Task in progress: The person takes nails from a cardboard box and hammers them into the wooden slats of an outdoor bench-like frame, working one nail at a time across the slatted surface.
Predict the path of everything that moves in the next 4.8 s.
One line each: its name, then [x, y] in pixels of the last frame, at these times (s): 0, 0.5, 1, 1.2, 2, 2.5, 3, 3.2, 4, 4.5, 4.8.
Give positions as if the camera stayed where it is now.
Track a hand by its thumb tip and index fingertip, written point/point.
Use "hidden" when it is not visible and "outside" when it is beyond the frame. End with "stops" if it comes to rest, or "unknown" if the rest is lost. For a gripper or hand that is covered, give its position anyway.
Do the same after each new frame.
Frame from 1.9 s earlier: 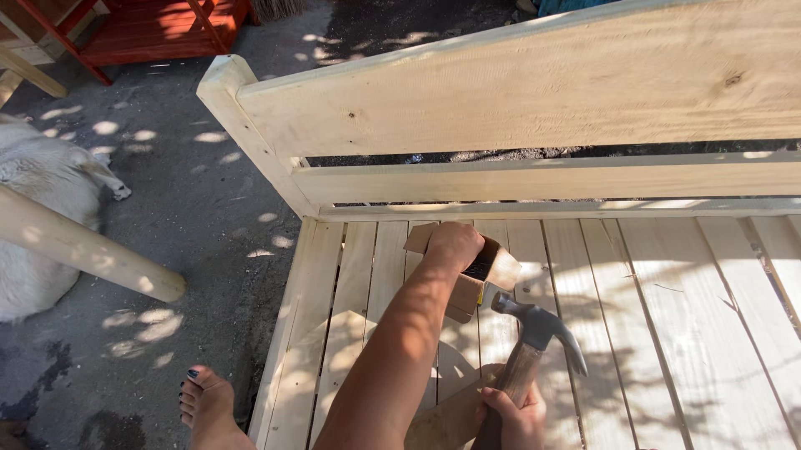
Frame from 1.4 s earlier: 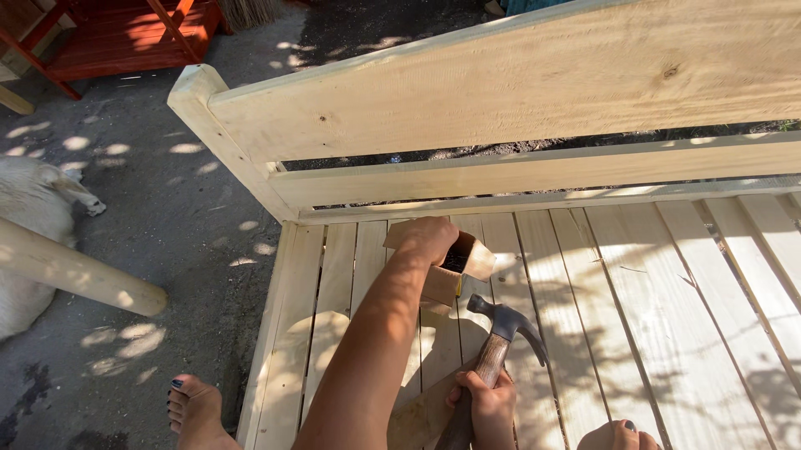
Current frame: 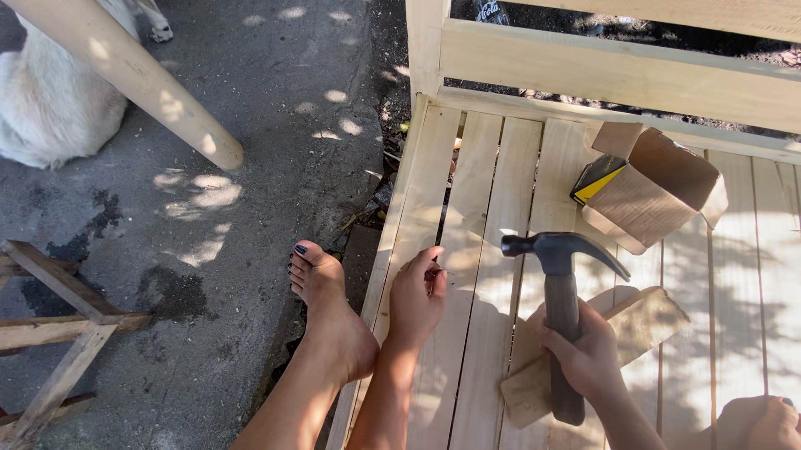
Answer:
claw hammer: [559, 294] [609, 333] [587, 335] [590, 336] [588, 336] [579, 335] [565, 324] [570, 326] [534, 321] [563, 298] [691, 296]
small nail: [437, 261] hidden hidden hidden [490, 300] [489, 294] stops
left hand: [442, 273]/[442, 256] [481, 289]/[483, 289] [471, 296]/[482, 293] [480, 298]/[491, 294] [475, 294]/[478, 294] [480, 298]/[479, 281] [481, 294]/[478, 275] [482, 293]/[478, 278] [462, 291]/[456, 262] [426, 295]/[417, 274] [622, 169]/[624, 163]
right hand: [543, 328]/[547, 313] [579, 361]/[584, 349] [563, 367]/[567, 351] [563, 365]/[568, 350] [559, 366]/[566, 351] [555, 360]/[561, 348] [550, 349]/[568, 353] [551, 348]/[568, 358] [528, 341]/[548, 341] [550, 322]/[565, 331] [663, 310]/[659, 326]

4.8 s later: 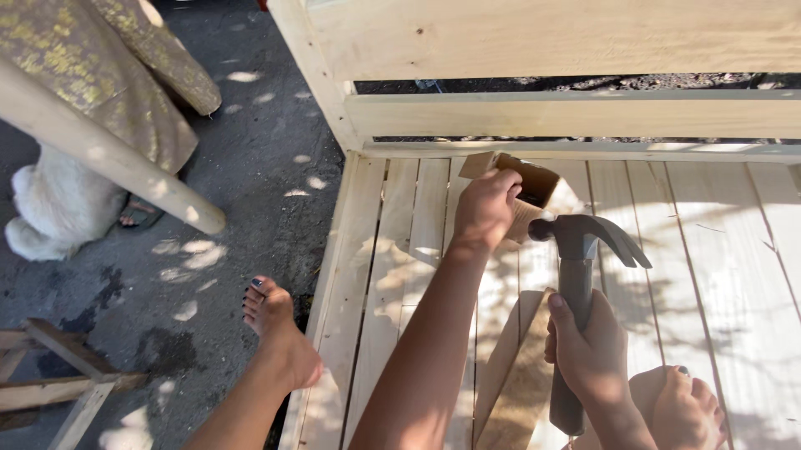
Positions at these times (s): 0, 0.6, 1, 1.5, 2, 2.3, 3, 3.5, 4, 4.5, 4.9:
claw hammer: [574, 281] [579, 302] [562, 308] [517, 330] [534, 335] [533, 341] [530, 340] [531, 341] [525, 343] [521, 340] [521, 349]
small nail: hidden hidden hidden [416, 282] [457, 314] [464, 313] [464, 320] [464, 323] [464, 326] [462, 325] [466, 318]
left hand: [515, 186]/[516, 181] [494, 185]/[495, 184] [485, 195]/[476, 196] [420, 285]/[415, 279] [456, 313]/[456, 312] [461, 316]/[457, 316] [461, 318]/[458, 322] [466, 323]/[462, 321] [456, 326]/[460, 323] [456, 325]/[459, 322] [466, 318]/[461, 319]
right hand: [553, 297]/[558, 312] [563, 313]/[565, 326] [545, 320]/[548, 327] [504, 346]/[506, 355] [526, 351]/[525, 360] [526, 359]/[529, 369] [521, 358]/[524, 367] [520, 356]/[521, 367] [516, 357]/[517, 364] [509, 358]/[514, 365] [508, 372]/[529, 362]

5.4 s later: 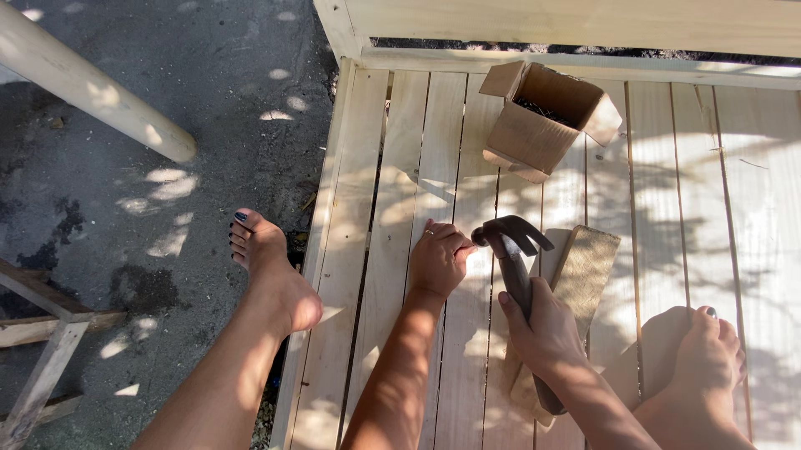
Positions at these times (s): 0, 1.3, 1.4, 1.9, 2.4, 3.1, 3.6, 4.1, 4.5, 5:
claw hammer: [516, 275] [515, 259] [498, 252] [554, 227] [676, 227] [772, 215] [726, 67] outside outside outside
left hand: [468, 247]/[467, 248] [459, 272]/[457, 221] [455, 264]/[448, 211] [397, 204]/[400, 176] [437, 186]/[443, 158] [465, 130]/[472, 113] outside outside outside outside
right hand: [506, 294]/[525, 296] [502, 281]/[521, 283] [493, 269]/[515, 272] [533, 244]/[543, 253] [619, 256]/[631, 258] [710, 224]/[703, 223] [662, 98]/[672, 93] outside outside [720, 147]/[738, 145]

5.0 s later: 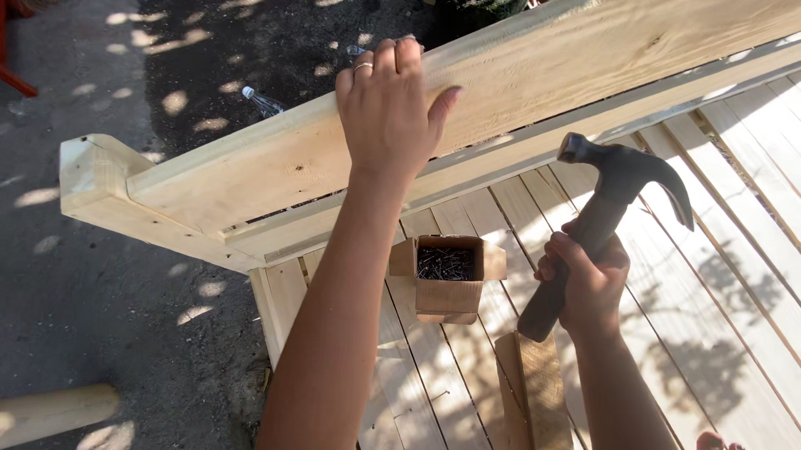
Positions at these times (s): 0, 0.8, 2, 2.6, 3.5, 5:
claw hammer: [601, 219] [640, 356] [617, 356] [558, 384] [553, 406] [553, 403]
wooden block: [536, 394] [557, 420] outside stops
left hand: [454, 92]/[409, 48] [538, 337]/[566, 334] [416, 255]/[415, 244] [415, 250]/[419, 248] [476, 373]/[475, 369] [472, 376]/[476, 369]
right hand: [558, 239]/[567, 230] [604, 357]/[610, 364] [585, 366]/[590, 367] [533, 393]/[540, 398] [534, 417]/[537, 420] [535, 414]/[545, 419]

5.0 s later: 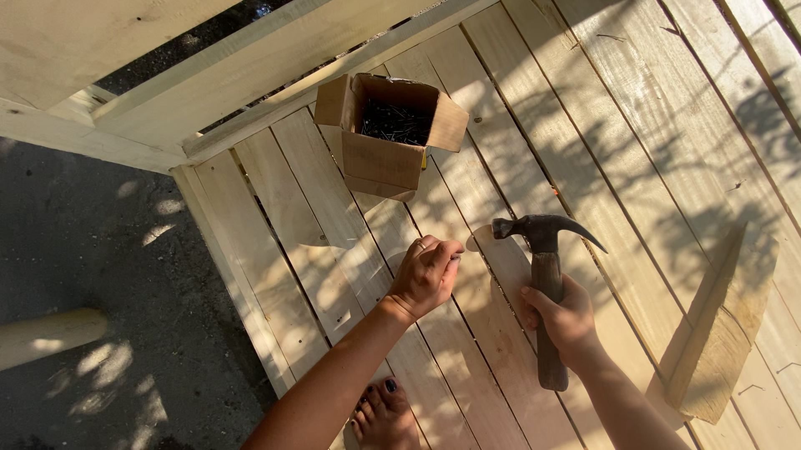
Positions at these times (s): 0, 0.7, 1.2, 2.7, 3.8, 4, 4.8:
claw hammer: [546, 278] [532, 287] [558, 285] [523, 219] [561, 267] stops
left hand: [454, 259]/[456, 249] [454, 256]/[456, 239] [420, 246]/[442, 223] [392, 97]/[388, 91] [484, 234]/[479, 228] [481, 236]/[480, 230] [490, 241]/[487, 236]
right hand: [525, 290]/[535, 294] [524, 308]/[535, 286] [541, 307]/[555, 281] [504, 242]/[515, 237] [545, 271]/[543, 281] [544, 274]/[544, 285] [543, 277]/[548, 284]

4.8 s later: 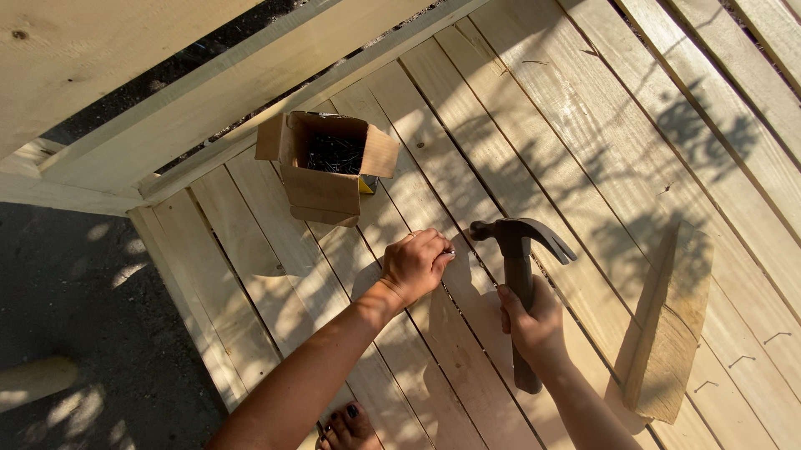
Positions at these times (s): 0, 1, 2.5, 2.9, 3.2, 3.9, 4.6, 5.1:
claw hammer: [518, 278] [521, 284] [510, 279] [536, 279] [529, 268] [529, 278] [491, 248] [580, 294]
left hand: [450, 256]/[447, 251] [453, 255]/[448, 257] [454, 233]/[450, 243] [428, 248]/[443, 227] [427, 244]/[447, 229] [428, 235]/[448, 218] [355, 128]/[363, 128] [312, 156]/[318, 153]
right hand: [501, 288]/[507, 295] [509, 309]/[523, 283] [499, 306]/[521, 301] [517, 304]/[535, 281] [509, 295]/[526, 277] [512, 293]/[527, 287] [474, 268]/[487, 270] [555, 302]/[557, 308]

